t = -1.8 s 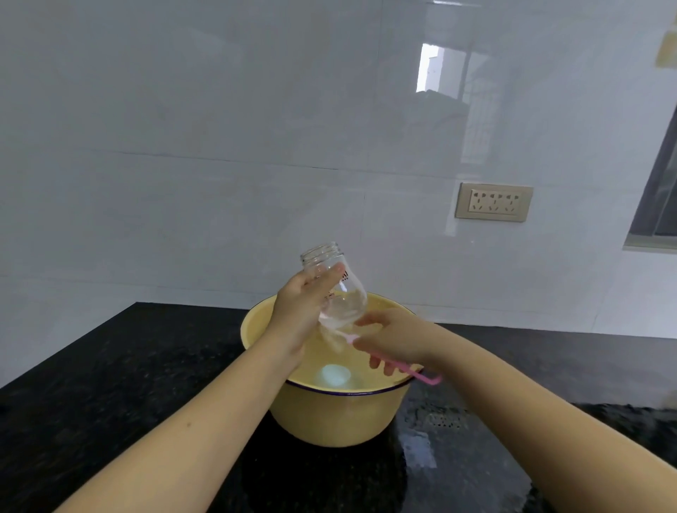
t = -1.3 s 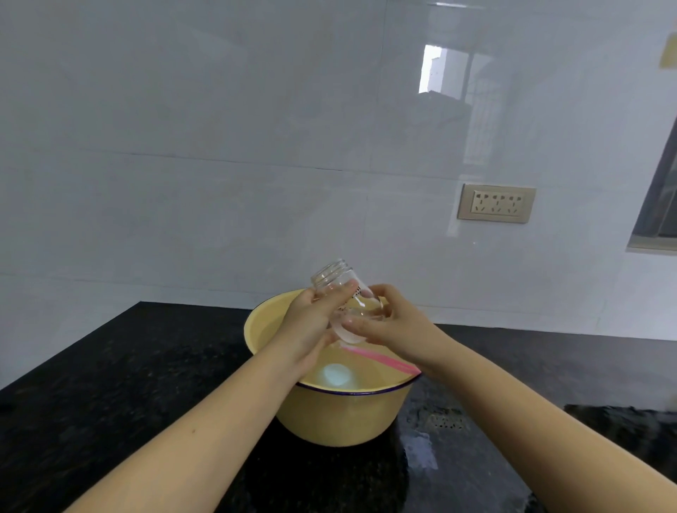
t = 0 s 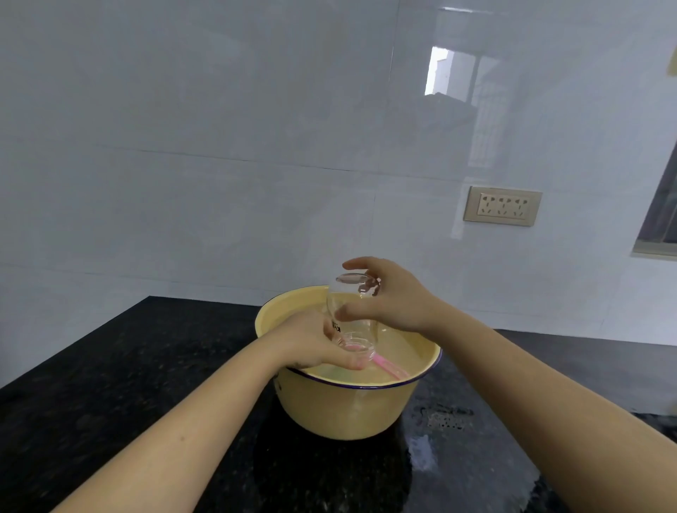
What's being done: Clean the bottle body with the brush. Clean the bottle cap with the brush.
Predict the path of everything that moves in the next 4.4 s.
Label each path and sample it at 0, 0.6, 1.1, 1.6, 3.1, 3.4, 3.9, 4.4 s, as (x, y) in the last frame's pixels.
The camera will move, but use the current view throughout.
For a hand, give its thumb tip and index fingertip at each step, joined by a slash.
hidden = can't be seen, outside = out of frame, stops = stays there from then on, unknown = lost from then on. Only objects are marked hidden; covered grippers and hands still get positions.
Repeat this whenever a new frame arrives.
clear glass baby bottle: (352, 315) (384, 306) (389, 342) (448, 403) (457, 439) stops
pink-handled sponge brush: (368, 355) (368, 355) (368, 355) (368, 355) (368, 355) (364, 353) (384, 328) (391, 329)
mint green bottle cap: (329, 370) (329, 370) (329, 370) (329, 370) (329, 370) (329, 370) (330, 358) (330, 348)
left hand: (369, 361)/(339, 345) (359, 316)/(350, 294) (398, 308)/(396, 271) (394, 369)/(387, 348) (329, 337)/(334, 337) (325, 340)/(328, 338) (327, 365)/(329, 340) (327, 371)/(336, 345)
right hand: (334, 307)/(338, 260) (393, 314)/(398, 281) (373, 378)/(371, 317) (421, 444)/(419, 362) (366, 341)/(362, 324) (370, 351)/(346, 331) (380, 318)/(381, 319) (367, 323)/(391, 327)

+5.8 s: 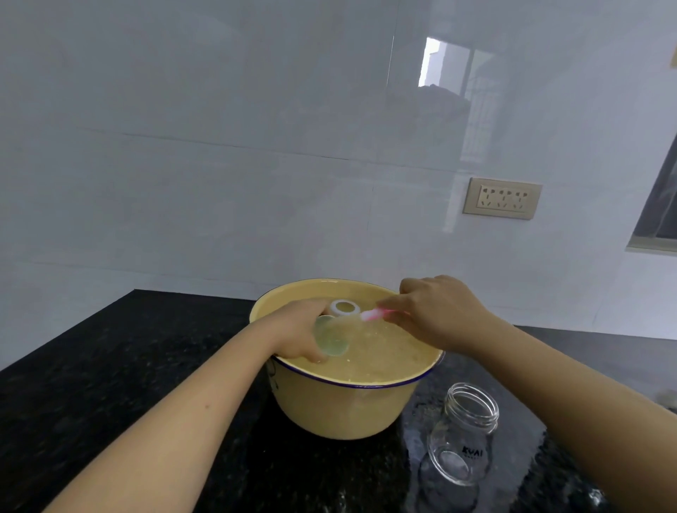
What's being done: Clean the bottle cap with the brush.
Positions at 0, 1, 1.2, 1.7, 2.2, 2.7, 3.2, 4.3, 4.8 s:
pink-handled sponge brush: (381, 313) (370, 347) (363, 338) (356, 327) (372, 337) (365, 336) (368, 325) (388, 324) (431, 303)
mint green bottle cap: (331, 335) (324, 330) (325, 335) (323, 351) (325, 339) (325, 332) (329, 330) (328, 326) (334, 329)
left hand: (328, 357)/(335, 327) (316, 352)/(330, 321) (311, 350)/(328, 328) (310, 362)/(320, 347) (319, 353)/(321, 331) (315, 349)/(332, 317) (328, 348)/(332, 308) (336, 345)/(335, 304) (334, 335)/(329, 319)
right hand: (377, 311)/(372, 305) (350, 349)/(390, 368) (372, 358)/(389, 352) (350, 323)/(347, 315) (364, 327)/(392, 335) (340, 348)/(396, 353) (367, 322)/(344, 318) (397, 323)/(366, 315) (428, 305)/(409, 297)

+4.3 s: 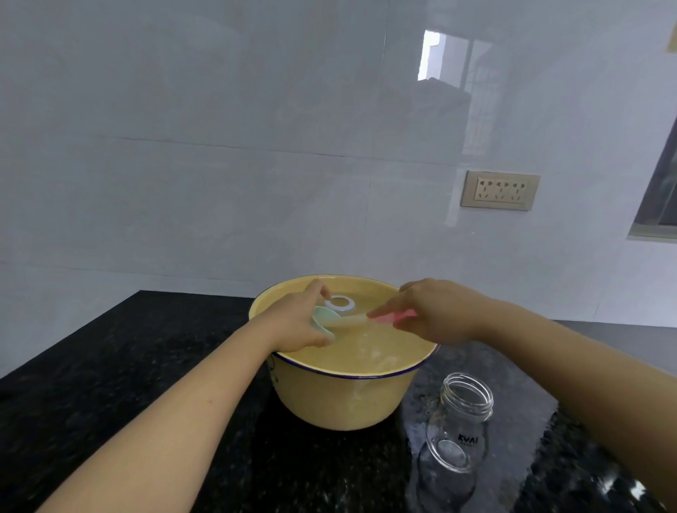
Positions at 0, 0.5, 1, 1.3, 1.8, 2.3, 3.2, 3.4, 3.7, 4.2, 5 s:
pink-handled sponge brush: (383, 317) (426, 295) (396, 334) (403, 329) (388, 320) (386, 291) (402, 317) (393, 303) (371, 284) (344, 285) (378, 336)
mint green bottle cap: (325, 320) (331, 323) (335, 322) (334, 335) (344, 329) (350, 296) (360, 275) (353, 281) (343, 286) (326, 268) (342, 288)
left hand: (334, 339)/(333, 299) (332, 330)/(327, 314) (334, 337)/(327, 333) (334, 339)/(326, 337) (332, 316)/(337, 312) (342, 289)/(347, 283) (351, 292)/(350, 295) (338, 283)/(339, 284) (326, 280)/(332, 284) (303, 275)/(310, 269) (321, 277)/(334, 278)
right hand: (392, 315)/(362, 308) (423, 298)/(405, 290) (395, 325)/(376, 323) (398, 321)/(379, 318) (389, 324)/(355, 286) (391, 293)/(362, 264) (383, 307)/(361, 294) (383, 299)/(359, 282) (380, 295)/(354, 250) (374, 321)/(337, 280) (379, 326)/(349, 291)

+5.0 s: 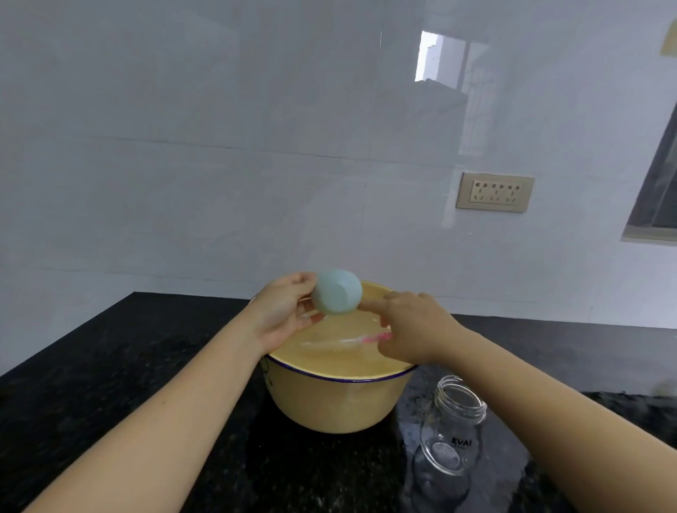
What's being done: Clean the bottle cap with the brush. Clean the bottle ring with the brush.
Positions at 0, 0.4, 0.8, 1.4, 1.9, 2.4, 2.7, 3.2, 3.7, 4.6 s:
pink-handled sponge brush: (372, 340) (367, 370) (367, 370) (367, 370) (367, 370) (367, 370) (367, 370) (367, 370) (361, 336) (387, 317)
mint green bottle cap: (337, 291) (343, 291) (355, 309) (371, 361) (356, 433) (365, 467) stops
left hand: (316, 279)/(329, 280) (323, 290)/(341, 287) (327, 292)/(322, 291) (369, 393)/(367, 368) (358, 490)/(342, 413) (364, 512)/(357, 443) (358, 501)/(348, 419) (310, 388)/(314, 387) (310, 312)/(312, 312) (307, 331)/(309, 311)
right hand: (374, 328)/(344, 293) (337, 316)/(356, 250) (342, 335)/(359, 283) (355, 412)/(396, 354) (387, 481)/(394, 426) (409, 459)/(408, 458) (404, 412)/(406, 418) (355, 352)/(350, 329) (366, 322)/(349, 317) (388, 310)/(374, 309)

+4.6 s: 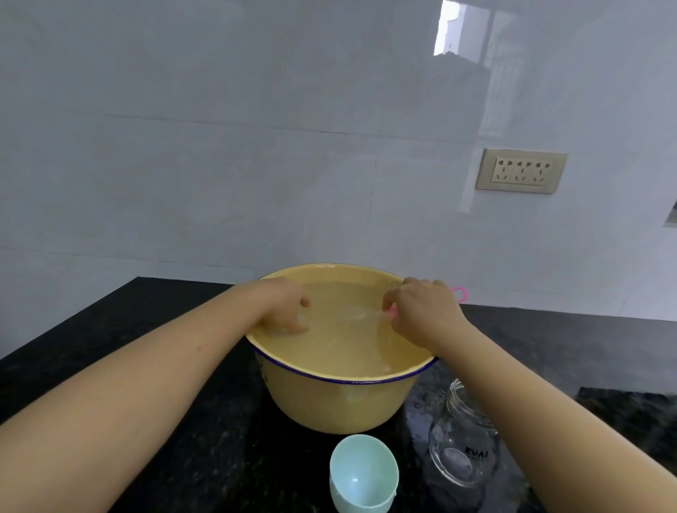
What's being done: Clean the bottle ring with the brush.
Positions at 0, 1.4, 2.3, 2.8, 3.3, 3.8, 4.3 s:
pink-handled sponge brush: (392, 311) (383, 306) (376, 299) (367, 327) (322, 320) (363, 275) (374, 312)
white bottle ring: hidden (318, 327) (323, 319) (317, 308) (321, 314) (327, 311) (315, 299)
left hand: (308, 322)/(312, 300) (306, 339)/(323, 311) (325, 337)/(336, 294) (320, 328)/(325, 281) (310, 329)/(335, 295) (330, 337)/(334, 280) (327, 321)/(329, 272)
right hand: (397, 301)/(382, 299) (392, 297)/(370, 292) (384, 287)/(393, 289) (369, 317)/(417, 330) (417, 297)/(401, 300) (379, 264)/(382, 264) (379, 303)/(392, 294)

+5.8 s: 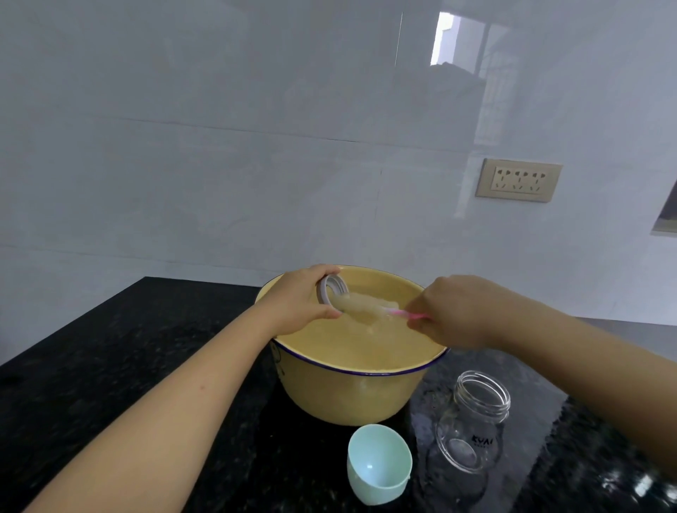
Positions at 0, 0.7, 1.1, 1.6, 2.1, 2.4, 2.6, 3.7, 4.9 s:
pink-handled sponge brush: (398, 312) (415, 310) (396, 320) (392, 303) (372, 290) (381, 276) (378, 294) (357, 266) (386, 348)
white bottle ring: (333, 291) (336, 313) (339, 314) (342, 314) (351, 296) (363, 276) (366, 269) (335, 261) (373, 286)
left hand: (343, 311)/(341, 264) (341, 306)/(329, 315) (343, 322)/(332, 327) (345, 298)/(343, 303) (351, 289)/(349, 286) (354, 277)/(353, 275) (358, 279)/(355, 275) (336, 261)/(341, 268) (350, 269)/(371, 271)
right hand: (405, 316)/(421, 323) (404, 310)/(402, 309) (401, 308)/(390, 306) (391, 298)/(381, 267) (377, 288)/(351, 257) (382, 270)/(365, 261) (376, 282)/(358, 289) (372, 299)/(350, 249) (352, 304)/(365, 253)

